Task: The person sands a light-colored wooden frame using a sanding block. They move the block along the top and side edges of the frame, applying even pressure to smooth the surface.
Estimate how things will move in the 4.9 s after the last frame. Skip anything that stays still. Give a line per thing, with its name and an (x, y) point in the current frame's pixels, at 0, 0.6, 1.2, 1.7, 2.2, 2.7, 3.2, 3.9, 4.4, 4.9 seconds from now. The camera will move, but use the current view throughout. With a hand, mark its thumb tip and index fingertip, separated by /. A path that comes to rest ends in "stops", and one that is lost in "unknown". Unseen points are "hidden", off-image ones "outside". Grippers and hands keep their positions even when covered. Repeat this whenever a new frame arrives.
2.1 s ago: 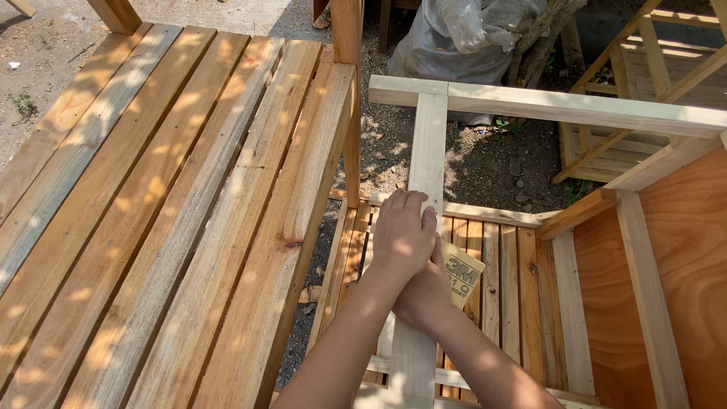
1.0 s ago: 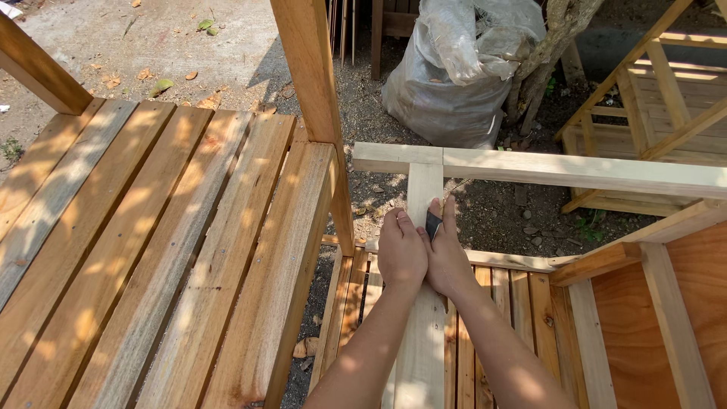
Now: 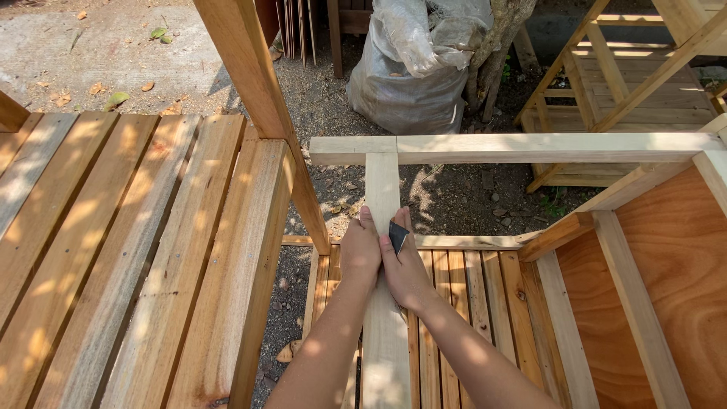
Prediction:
yellow-backed sandpaper sheet: (398, 236) (379, 211) (386, 187) (384, 196) (382, 203) (383, 207) (384, 214) (384, 182) stops
right hand: (383, 234)/(402, 210) (366, 207)/(384, 188) (375, 185)/(401, 162) (372, 193)/(385, 174) (370, 200)/(380, 178) (371, 206)/(379, 186) (374, 213)/(378, 193) (372, 182)/(383, 165) (367, 179)/(377, 160) (371, 175)/(388, 156)

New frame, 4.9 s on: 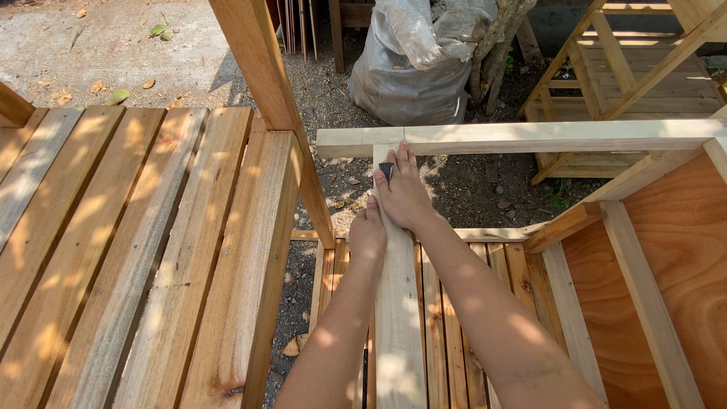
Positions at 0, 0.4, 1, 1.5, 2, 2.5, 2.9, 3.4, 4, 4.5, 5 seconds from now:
yellow-backed sandpaper sheet: (387, 173) (391, 195) (390, 225) (386, 280) (382, 291) (385, 229) (379, 286) (397, 343) (439, 345) (441, 358) (438, 302)
left hand: (370, 197)/(379, 213) (370, 198)/(382, 209) (371, 195)/(372, 204) (365, 215)/(365, 207) (357, 222)/(358, 215) (366, 218)/(372, 214) (351, 233)/(354, 228) (336, 264)/(343, 257) (342, 269)/(348, 259) (336, 259)/(343, 249) (334, 256)/(341, 247)
right hand: (377, 169)/(394, 150) (382, 196)/(393, 173) (382, 228)/(395, 200) (377, 292)/(390, 254) (375, 295)/(391, 253) (376, 235)/(394, 203) (370, 291)/(385, 252) (366, 348)/(381, 303) (366, 334)/(381, 290) (358, 368)/(364, 318) (360, 304)/(365, 258)

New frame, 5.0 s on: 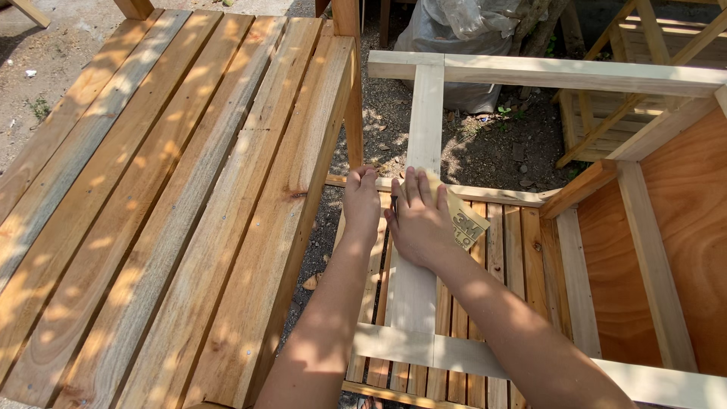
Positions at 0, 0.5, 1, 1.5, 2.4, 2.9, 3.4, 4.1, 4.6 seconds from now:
yellow-backed sandpaper sheet: (454, 216) (450, 179) (456, 212) (451, 240) (454, 202) (451, 153) (446, 205) (458, 154) (454, 174)
left hand: (369, 171)/(375, 168) (405, 168)/(400, 158) (373, 183)/(373, 178) (391, 184)/(388, 177) (384, 175)/(382, 171) (369, 154)/(366, 150) (385, 134)/(382, 129) (377, 135)/(378, 134) (391, 127)/(390, 125)
right hand: (387, 209)/(395, 175) (399, 200)/(400, 160) (391, 216)/(402, 206) (382, 256)/(389, 236) (394, 213)/(404, 196) (399, 160)/(406, 153) (393, 227)/(394, 212) (407, 165)/(413, 158) (400, 185)/(406, 168)

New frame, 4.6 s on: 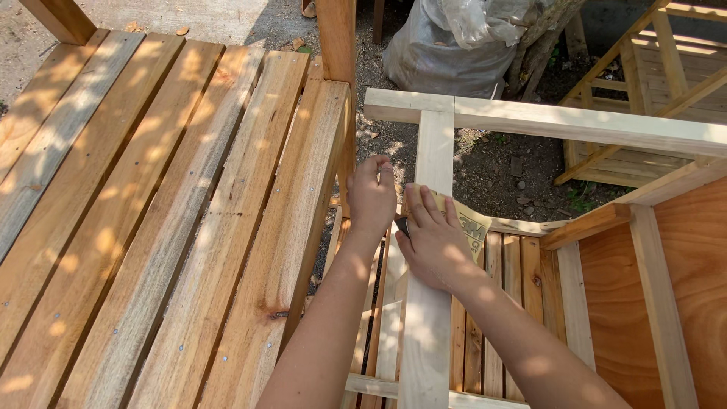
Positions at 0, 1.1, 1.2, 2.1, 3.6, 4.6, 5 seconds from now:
yellow-backed sandpaper sheet: (459, 223) (425, 194) (428, 190) (427, 165) (417, 161) (402, 167) (411, 144)
left hand: (389, 164)/(387, 159) (424, 244)/(407, 196) (421, 236)/(418, 186) (410, 197)/(409, 157) (405, 191)/(407, 156) (390, 203)/(391, 161) (402, 172)/(401, 136)
right hand: (398, 233)/(405, 210) (462, 230)/(436, 186) (451, 231)/(434, 182) (426, 214)/(425, 165) (422, 190)/(426, 156) (406, 199)/(410, 165) (414, 171)/(420, 136)

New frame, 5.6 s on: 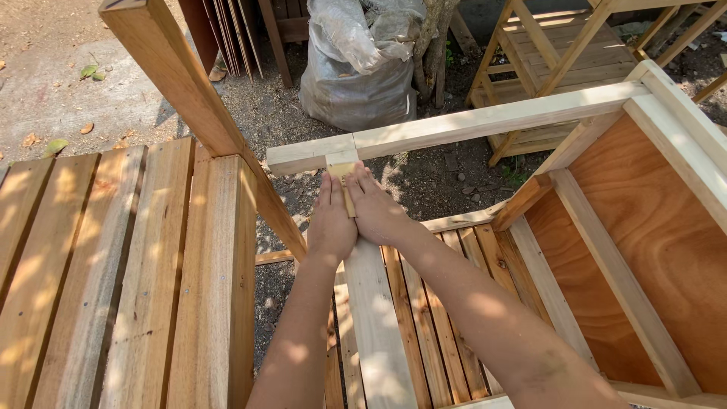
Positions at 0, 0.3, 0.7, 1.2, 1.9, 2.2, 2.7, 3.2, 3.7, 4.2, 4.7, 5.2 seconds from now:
yellow-backed sandpaper sheet: (343, 180) (349, 199) (352, 205) (343, 164) (359, 254) (363, 273) (351, 205) (338, 161) (344, 201) (363, 279) (348, 243) (348, 160)
left hand: (345, 210)/(333, 178) (351, 231)/(339, 198) (353, 239)/(341, 204) (342, 192)/(334, 164) (361, 293)/(351, 249) (364, 318)/(354, 273) (353, 227)/(344, 201) (338, 182)/(329, 160) (344, 227)/(337, 198) (346, 323)/(346, 251) (325, 261)/(307, 216) (319, 222)/(310, 193)
right hand: (358, 205)/(351, 176) (367, 227)/(357, 196) (373, 236)/(360, 201) (352, 190)/(346, 160) (375, 289)/(364, 251) (382, 313)/(369, 272) (363, 235)/(352, 201) (350, 189)/(342, 158) (357, 230)/(348, 197) (376, 304)/(361, 263) (341, 280)/(344, 226) (322, 177)/(320, 149)

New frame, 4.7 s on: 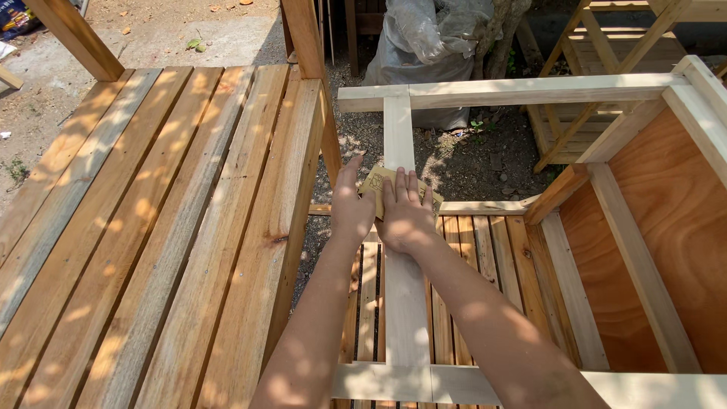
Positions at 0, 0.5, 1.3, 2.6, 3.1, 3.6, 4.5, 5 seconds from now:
yellow-backed sandpaper sheet: (389, 189) (401, 125) (403, 204) (400, 165) (386, 222) (392, 137) (400, 224) (399, 148)
left hand: (368, 194)/(359, 154) (367, 167)/(364, 142) (421, 228)/(418, 214) (365, 166)/(354, 146) (366, 183)/(353, 163) (352, 168)/(342, 155) (365, 178)/(360, 166) (352, 167)/(351, 160)
right hand: (376, 218)/(387, 175) (376, 135)/(378, 113) (382, 249)/(378, 202) (375, 183)/(380, 164) (378, 247)/(383, 227) (377, 153)/(388, 131) (370, 253)/(379, 236) (376, 166)/(380, 153)

